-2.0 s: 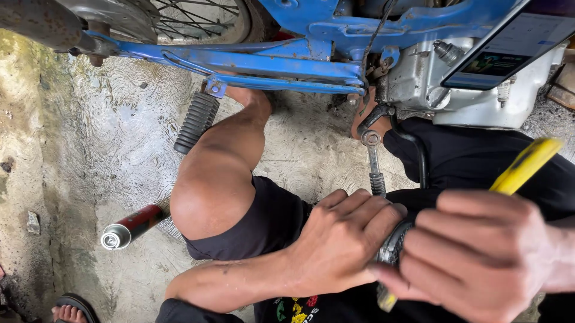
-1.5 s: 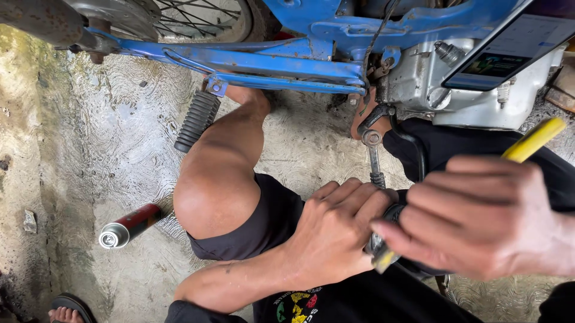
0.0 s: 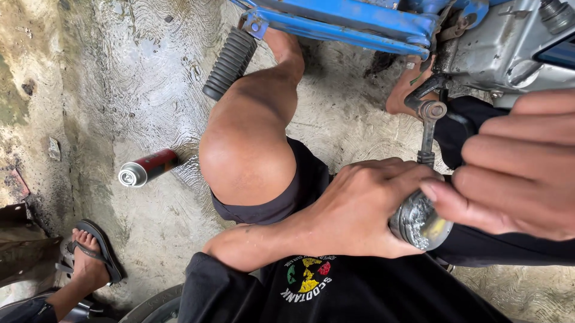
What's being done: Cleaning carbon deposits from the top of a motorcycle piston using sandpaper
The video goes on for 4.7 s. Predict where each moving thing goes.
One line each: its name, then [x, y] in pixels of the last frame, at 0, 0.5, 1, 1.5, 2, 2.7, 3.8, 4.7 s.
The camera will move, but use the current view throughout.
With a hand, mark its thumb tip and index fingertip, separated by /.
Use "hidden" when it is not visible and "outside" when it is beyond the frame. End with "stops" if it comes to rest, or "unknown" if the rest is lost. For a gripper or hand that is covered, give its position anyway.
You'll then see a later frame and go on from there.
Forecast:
metal motorcycle piston: [419, 221] [414, 212] [413, 213] [407, 220] [412, 206] [407, 203] [424, 209] [451, 238]
yellow-handled wire brush: [508, 172] [497, 185] [491, 191] [504, 169] [512, 155] [500, 165] [524, 167] [555, 214]
left hand: [429, 231]/[434, 192] [431, 236]/[430, 187] [420, 229]/[431, 188] [422, 211]/[413, 186] [431, 192]/[405, 180] [433, 194]/[422, 163] [440, 200]/[434, 166] [481, 240]/[473, 191]
right hand: [423, 193]/[499, 188] [422, 219]/[479, 206] [410, 243]/[471, 220] [416, 204]/[494, 195] [427, 176]/[507, 175] [423, 190]/[492, 187] [453, 162]/[510, 179] [463, 228]/[516, 226]

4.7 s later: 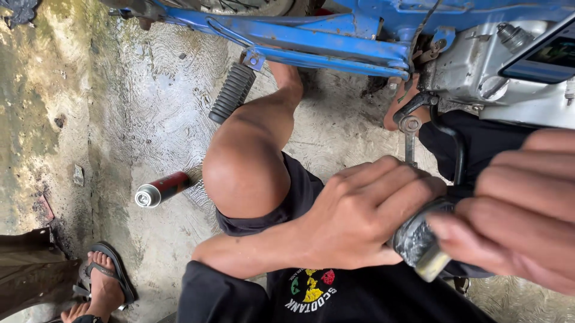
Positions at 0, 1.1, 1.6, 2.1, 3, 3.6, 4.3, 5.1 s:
metal motorcycle piston: [417, 233] [399, 194] [425, 243] [427, 217] [447, 240] [437, 239] [422, 251] [434, 223]
yellow-handled wire brush: [508, 208] [487, 170] [530, 224] [504, 224] [546, 234] [529, 217] [495, 205] [520, 211]
left hand: [437, 232]/[436, 192] [403, 196]/[414, 178] [411, 249]/[434, 207] [433, 226]/[440, 182] [429, 265]/[455, 198] [448, 271]/[446, 220] [460, 282]/[448, 232] [441, 236]/[452, 188]
right hand: [430, 225]/[480, 222] [374, 212]/[455, 213] [434, 274]/[478, 247] [440, 222]/[478, 215] [460, 274]/[506, 238] [433, 259]/[488, 237] [402, 276]/[477, 255] [397, 274]/[474, 256]

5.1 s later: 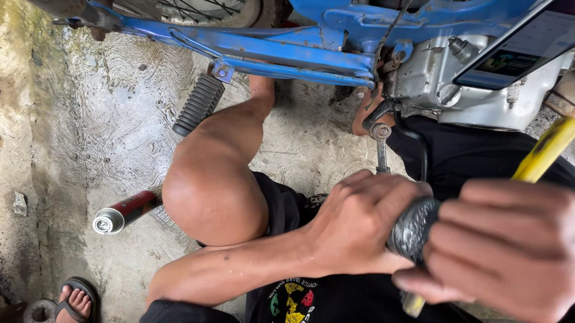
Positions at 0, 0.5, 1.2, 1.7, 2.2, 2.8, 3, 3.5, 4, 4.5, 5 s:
metal motorcycle piston: [413, 229] [412, 200] [392, 200] [380, 191] [391, 202] [400, 207] [397, 207] [401, 206] [399, 207] [396, 214] [391, 208]
yellow-handled wire brush: [491, 214] [497, 222] [496, 193] [481, 196] [458, 209] [468, 193] [464, 178] [467, 153] [467, 155] [463, 170] [467, 168]
left hand: [420, 241]/[427, 193] [427, 237]/[411, 159] [409, 200]/[388, 159] [396, 197]/[377, 154] [410, 225]/[395, 168] [401, 225]/[408, 177] [408, 230]/[408, 176] [405, 211]/[397, 181] [404, 209]/[393, 182] [410, 212]/[406, 180] [412, 217]/[406, 179]
right hand: [387, 286]/[454, 259] [424, 241]/[451, 231] [472, 174]/[490, 183] [448, 197]/[461, 198] [379, 249]/[430, 228] [399, 238]/[450, 215] [397, 213]/[442, 200] [403, 163]/[466, 172] [406, 169]/[465, 173] [386, 192]/[454, 195] [383, 198]/[452, 201]

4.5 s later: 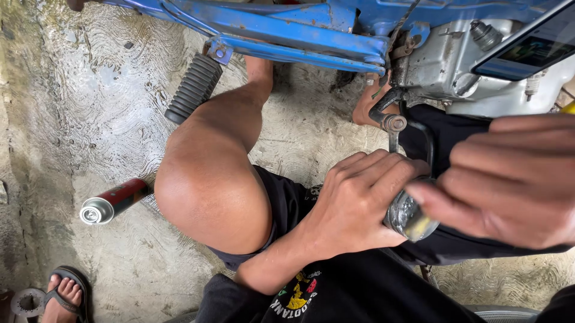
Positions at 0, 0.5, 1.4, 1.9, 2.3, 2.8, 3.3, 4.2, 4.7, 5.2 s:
yellow-handled wire brush: [494, 169] [501, 167] [492, 180] [475, 184] [483, 184] [497, 160] [525, 129] [501, 181] [505, 184] [505, 183]
left hand: [427, 211]/[423, 175] [430, 216]/[424, 174] [424, 207]/[418, 176] [427, 216]/[421, 171] [429, 218]/[421, 172] [430, 221]/[421, 175] [409, 211]/[425, 174] [432, 212]/[425, 174] [436, 219]/[421, 179] [424, 209]/[420, 177]
right hand: [406, 189]/[479, 194] [402, 197]/[478, 202] [406, 199]/[473, 204] [418, 187]/[473, 199] [409, 193]/[473, 200] [407, 176]/[484, 190] [486, 93]/[535, 143] [423, 170]/[491, 200] [416, 181]/[481, 203] [412, 190]/[477, 204]

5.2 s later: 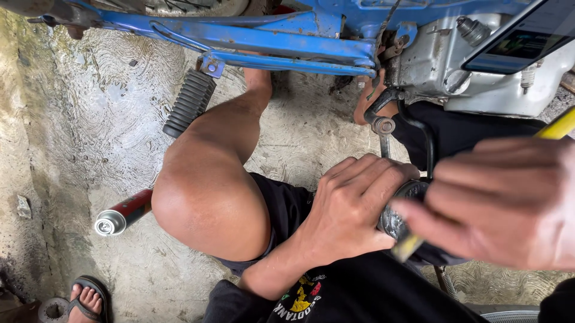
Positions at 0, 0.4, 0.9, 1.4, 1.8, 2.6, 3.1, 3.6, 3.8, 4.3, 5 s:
yellow-handled wire brush: [489, 184] [485, 167] [486, 169] [478, 161] [481, 154] [487, 175] [488, 176] [480, 166] [476, 184] [478, 188] [483, 179]
left hand: [411, 212]/[408, 180] [414, 208]/[406, 178] [415, 211]/[406, 179] [421, 216]/[407, 179] [412, 223]/[403, 183] [418, 226]/[413, 181] [414, 234]/[412, 183] [412, 232]/[407, 176] [412, 231]/[409, 175] [403, 239]/[408, 175] [401, 229]/[409, 178]
right hand: [396, 194]/[464, 206] [405, 169]/[476, 191] [402, 190]/[476, 192] [386, 199]/[469, 191] [390, 213]/[464, 190] [379, 243]/[448, 220] [374, 243]/[448, 223] [386, 226]/[467, 205] [378, 232]/[457, 213] [374, 241]/[452, 219] [375, 234]/[453, 221]

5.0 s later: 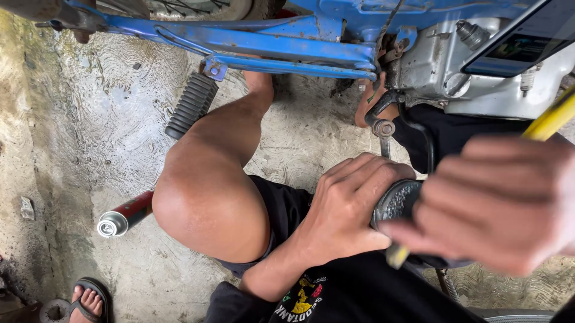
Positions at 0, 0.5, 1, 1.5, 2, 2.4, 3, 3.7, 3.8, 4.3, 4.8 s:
yellow-handled wire brush: [482, 180] [485, 167] [480, 189] [482, 196] [486, 200] [487, 193] [489, 192] [486, 194] [487, 190] [491, 175] [490, 177]
left hand: [401, 230]/[410, 180] [417, 224]/[409, 179] [402, 242]/[409, 178] [415, 230]/[411, 177] [418, 225]/[410, 178] [417, 231]/[409, 179] [416, 233]/[408, 177] [417, 228]/[407, 176] [416, 227]/[408, 176] [409, 221]/[405, 175] [409, 212]/[406, 174]
right hand: [376, 235]/[453, 222] [388, 216]/[467, 204] [374, 246]/[451, 224] [371, 251]/[436, 228] [381, 253]/[446, 226] [388, 246]/[460, 223] [379, 260]/[451, 233] [388, 245]/[450, 220] [385, 247]/[449, 220] [391, 231]/[461, 210] [388, 233]/[465, 212]

